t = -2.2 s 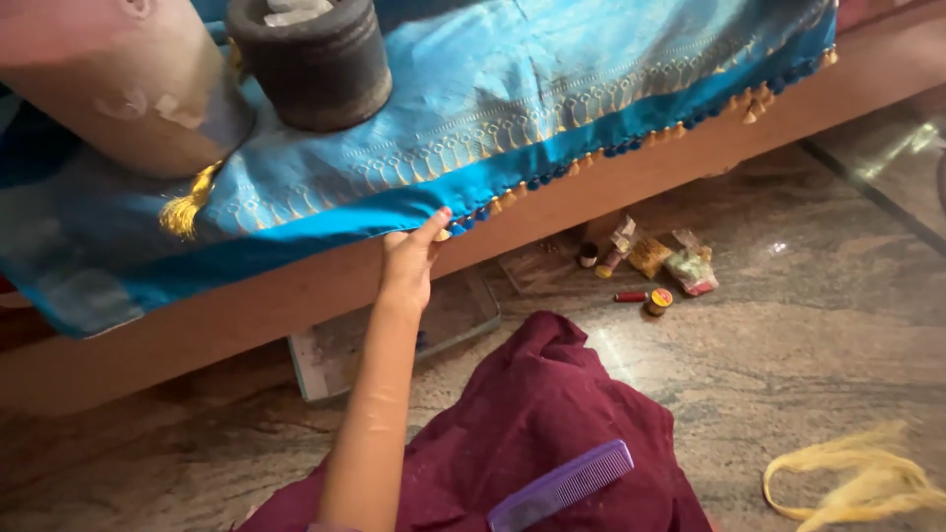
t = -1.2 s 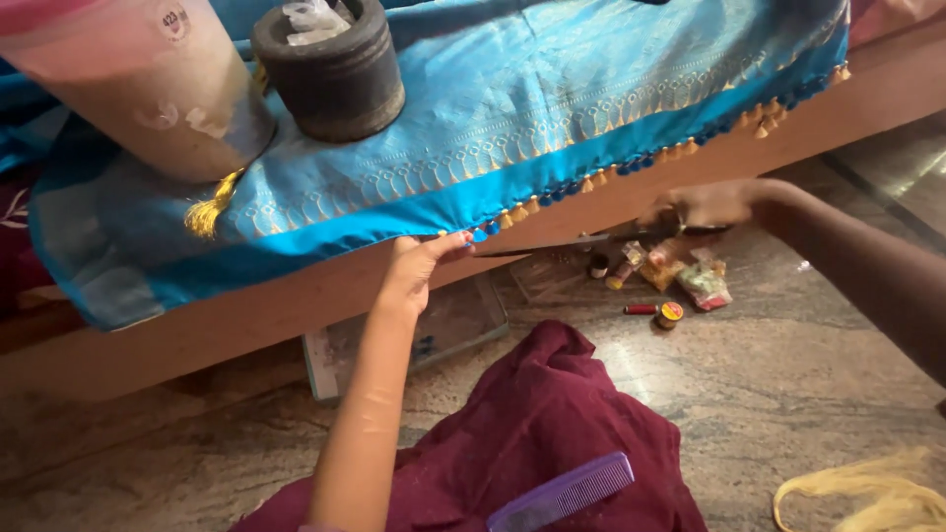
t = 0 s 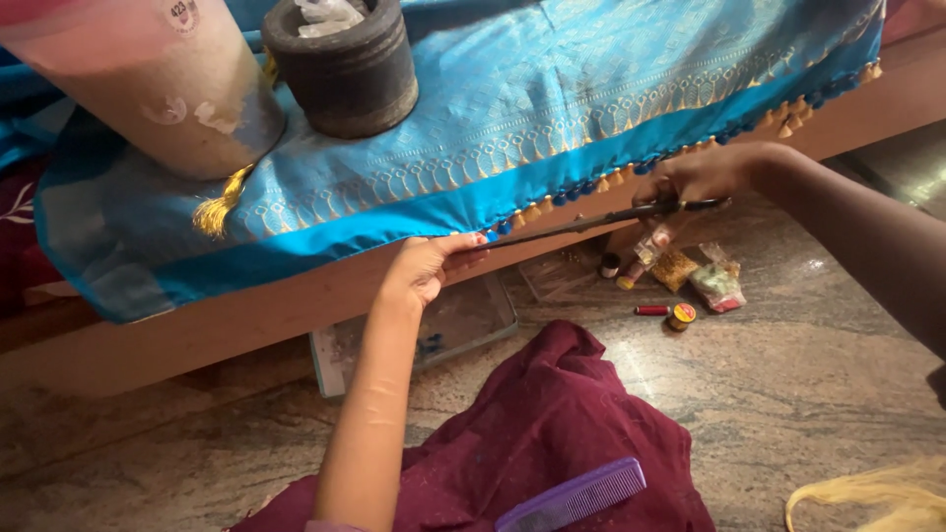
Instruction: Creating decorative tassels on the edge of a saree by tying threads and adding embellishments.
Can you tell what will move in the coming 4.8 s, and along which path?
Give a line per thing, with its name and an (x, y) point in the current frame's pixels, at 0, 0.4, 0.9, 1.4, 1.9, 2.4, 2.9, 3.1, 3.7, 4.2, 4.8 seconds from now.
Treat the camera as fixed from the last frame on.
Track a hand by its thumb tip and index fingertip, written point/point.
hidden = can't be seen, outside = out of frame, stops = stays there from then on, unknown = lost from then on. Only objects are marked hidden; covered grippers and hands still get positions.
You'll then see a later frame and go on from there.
right hand: (659, 236)/(671, 227) (669, 250)/(668, 238) (665, 224)/(650, 207) (665, 255)/(680, 239) (664, 231)/(646, 221) (652, 247)/(656, 231) (659, 235)/(660, 221) (656, 236)/(654, 230) (659, 247)/(655, 233) (654, 242)/(661, 230) (667, 249)/(657, 239)

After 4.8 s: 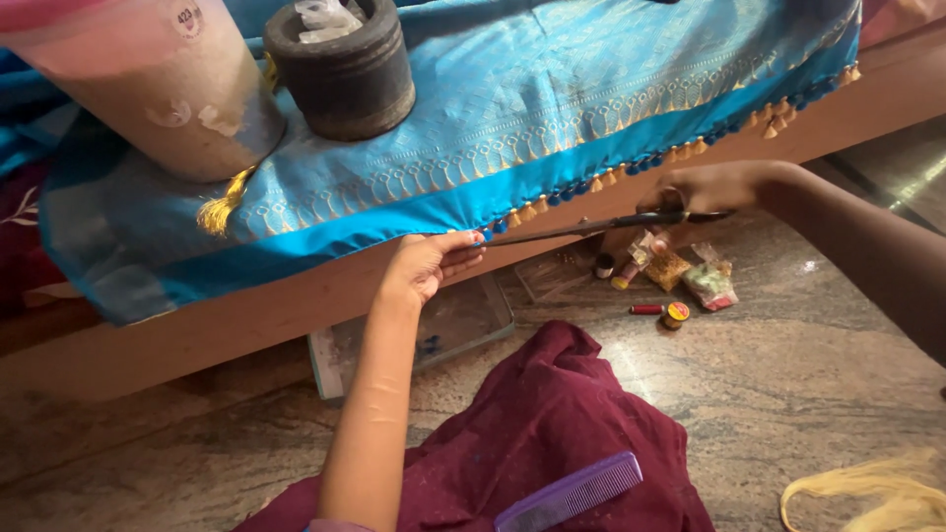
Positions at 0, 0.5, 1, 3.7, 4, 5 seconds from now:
black-handled scissors: (602, 226) (595, 223) (604, 228) hidden outside outside
yellow thread bundle: (838, 482) (838, 482) (838, 482) (838, 482) (838, 482) (851, 406)
left hand: (470, 235)/(473, 235) (471, 234)/(474, 235) (473, 236)/(476, 236) (456, 232)/(456, 228) (430, 232)/(449, 209) (524, 377)/(531, 357)
right hand: (663, 250)/(653, 240) (652, 246)/(662, 232) (661, 252)/(684, 235) outside outside/(660, 520) (784, 384)/(788, 388)

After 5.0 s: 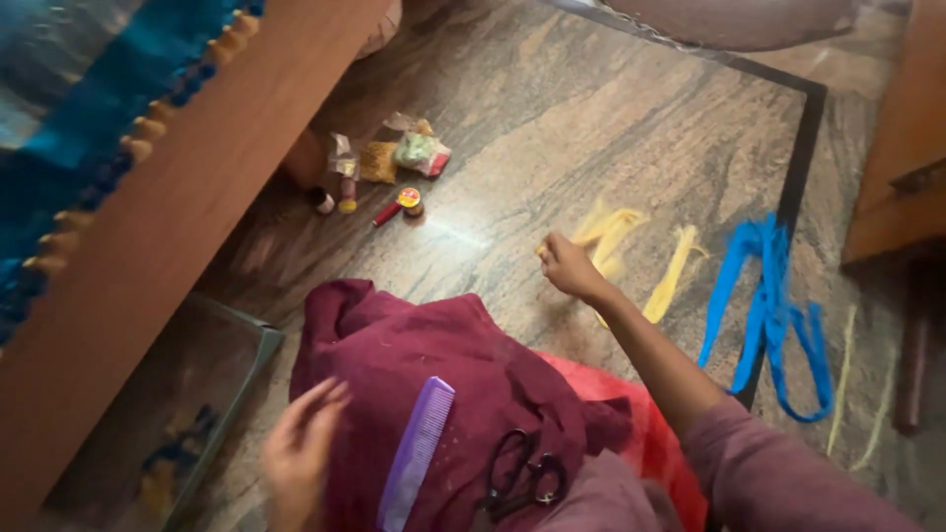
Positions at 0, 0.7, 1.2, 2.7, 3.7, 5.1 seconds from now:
purple comb: (415, 454) (415, 454) (415, 454) (346, 345) (402, 344) (420, 304)
yellow thread bundle: (584, 241) (297, 445) outside outside (296, 529) (297, 526)
left hand: (322, 415)/(321, 388) (198, 478)/(230, 440) outside outside outside outside
right hand: (540, 253)/(545, 252) (407, 358)/(391, 364) (422, 376)/(420, 380) (413, 383)/(398, 371) (443, 367)/(436, 350) (457, 324)/(452, 305)

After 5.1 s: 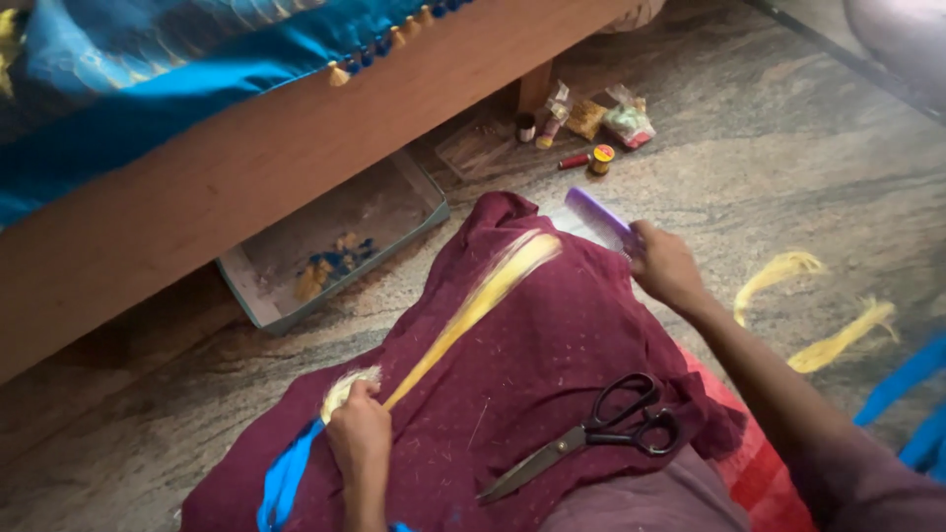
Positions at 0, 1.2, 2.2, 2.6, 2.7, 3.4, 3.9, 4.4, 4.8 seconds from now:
purple comb: (606, 220) (525, 335) stops
yellow thread bundle: (443, 341) (311, 418) (332, 462) (325, 469) (326, 469) (333, 483) (322, 482) stops
sewing needle: (477, 424) (477, 424) (477, 424) (477, 424) (477, 424) (477, 424) (477, 424) (460, 369) (445, 322)
left hand: (365, 393)/(369, 387) (175, 482)/(171, 462) (454, 342)/(444, 347) (467, 364)/(456, 352) (466, 361)/(457, 348) (469, 362)/(452, 352) (440, 370)/(437, 360) (417, 364)/(418, 357) (420, 347)/(423, 341)
right hand: (626, 253)/(626, 237) (465, 316)/(466, 324) (466, 352)/(462, 350) (470, 355)/(460, 353) (470, 350)/(461, 348) (468, 356)/(458, 355) (461, 368)/(453, 365) (479, 400)/(474, 393) (473, 319)/(456, 310)

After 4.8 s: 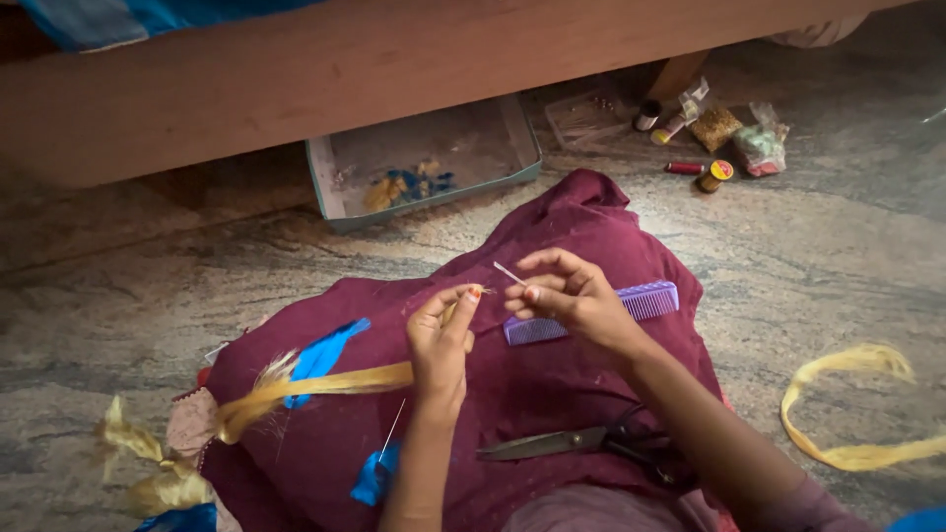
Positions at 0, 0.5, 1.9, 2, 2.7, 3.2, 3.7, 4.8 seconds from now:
yellow thread bundle: (347, 383) (350, 391) (356, 387) (357, 388) (362, 392) (361, 400) (367, 398) (377, 398)
sewing needle: (514, 278) (516, 294) (506, 285) (502, 286) (497, 287) (505, 288) hidden (529, 311)
left hand: (472, 295)/(476, 290) (486, 306)/(492, 303) (481, 287)/(488, 283) (476, 286)/(484, 281) (466, 282)/(480, 279) (481, 287)/(489, 288) (454, 268)/(495, 281) (508, 295)/(511, 288)
right hand: (532, 286)/(519, 271) (525, 299)/(523, 298) (521, 293)/(527, 300) (516, 295)/(520, 301) (508, 296)/(512, 308) (504, 291)/(497, 277) (516, 286)/(516, 276) (525, 290)/(519, 287)

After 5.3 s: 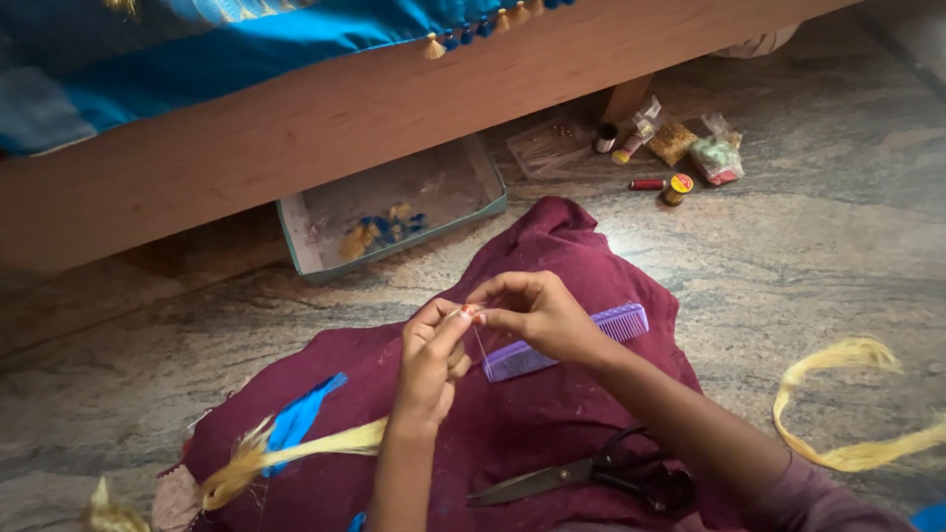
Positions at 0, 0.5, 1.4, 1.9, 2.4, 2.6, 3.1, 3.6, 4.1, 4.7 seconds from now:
yellow thread bundle: (347, 439) (356, 443) (361, 436) (359, 427) (355, 429) (354, 430) (351, 425) (353, 428) (436, 325) (468, 263)
sewing needle: (479, 343) hidden hidden (495, 298) (478, 311) (475, 309) (469, 304) (460, 316) (489, 270) (491, 224)
left hand: (462, 311)/(463, 323) (463, 299)/(474, 295) (489, 305)/(491, 304) (482, 308)/(474, 300) (466, 310)/(467, 309) (459, 313)/(465, 317) (438, 320)/(439, 318) (441, 313)/(445, 312) (483, 366)/(476, 371) (469, 408)/(466, 415)
right hand: (480, 315)/(470, 307) (488, 304)/(483, 302) (504, 304)/(498, 306) (505, 306)/(496, 307) (491, 321)/(485, 309) (483, 328)/(475, 311) (482, 315)/(473, 299) (476, 320)/(463, 308) (499, 277)/(495, 267) (496, 221)/(505, 229)

